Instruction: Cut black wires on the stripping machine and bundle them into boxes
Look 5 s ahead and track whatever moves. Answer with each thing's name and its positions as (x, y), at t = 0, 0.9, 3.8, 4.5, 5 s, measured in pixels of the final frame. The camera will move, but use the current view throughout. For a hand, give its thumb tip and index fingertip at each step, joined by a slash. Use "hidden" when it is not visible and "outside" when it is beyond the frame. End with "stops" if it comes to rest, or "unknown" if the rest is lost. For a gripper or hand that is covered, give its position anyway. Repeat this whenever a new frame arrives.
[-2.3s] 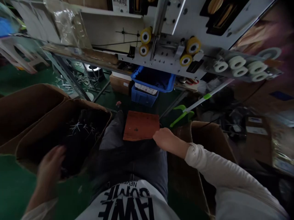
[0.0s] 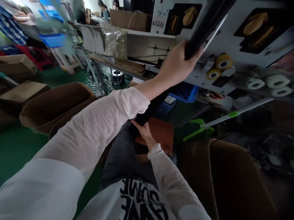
bundle of black wires: (177, 70) (209, 77) (162, 146) (151, 140) (151, 139)
left hand: (202, 50)/(198, 53) (270, 23)/(266, 22) (170, 153)/(167, 151) (163, 139)/(162, 140) (162, 139)/(159, 139)
right hand: (133, 122)/(134, 119) (158, 124)/(158, 123) (156, 131)/(162, 134) (168, 122)/(171, 111) (169, 122)/(167, 119)

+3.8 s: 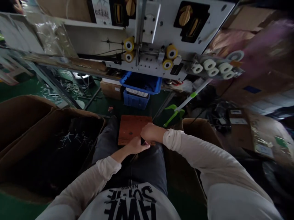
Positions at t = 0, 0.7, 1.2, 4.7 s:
bundle of black wires: (143, 142) (130, 141) (129, 140) (82, 113)
left hand: (151, 147)/(148, 146) (140, 136)/(141, 136) (140, 136)/(139, 136) (48, 94)/(48, 102)
right hand: (135, 129)/(141, 131) (141, 118)/(142, 107) (142, 117)/(139, 115) (144, 123)/(146, 127)

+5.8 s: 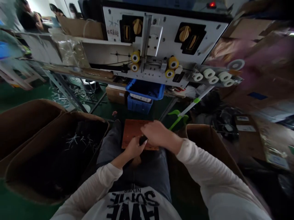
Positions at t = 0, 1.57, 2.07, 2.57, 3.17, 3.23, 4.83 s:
bundle of black wires: (142, 141) hidden hidden hidden (129, 144) (131, 143) (137, 145)
white tie strip: hidden hidden hidden (99, 101) (144, 136) (141, 140) (139, 154)
right hand: (147, 139)/(143, 131) (64, 55)/(64, 50) (72, 17)/(78, 22) (109, 101)/(108, 102) (138, 147)/(138, 146) (138, 148)/(137, 147) (142, 156)/(143, 158)

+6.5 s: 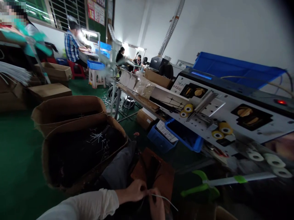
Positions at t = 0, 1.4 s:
bundle of black wires: (149, 183) (151, 196)
white tie strip: (161, 197) (152, 199)
left hand: (148, 191)/(146, 193) (147, 201)/(151, 199)

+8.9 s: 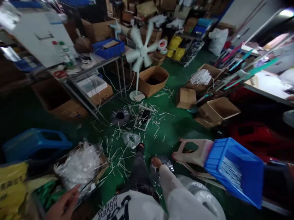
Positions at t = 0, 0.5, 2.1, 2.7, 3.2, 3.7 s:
wire spool on aluminium stand: (143, 117) (143, 117) (142, 118) (138, 122) (136, 124) (135, 124)
left hand: (77, 197)/(80, 187) (135, 128)/(134, 130) (148, 110)/(146, 111) (144, 113)/(143, 116) (142, 114)/(141, 117) (142, 114)/(141, 117)
right hand: (150, 157)/(151, 154) (152, 125)/(152, 125) (150, 109)/(150, 111) (148, 115)/(148, 116) (150, 122)/(149, 123) (148, 124)/(148, 124)

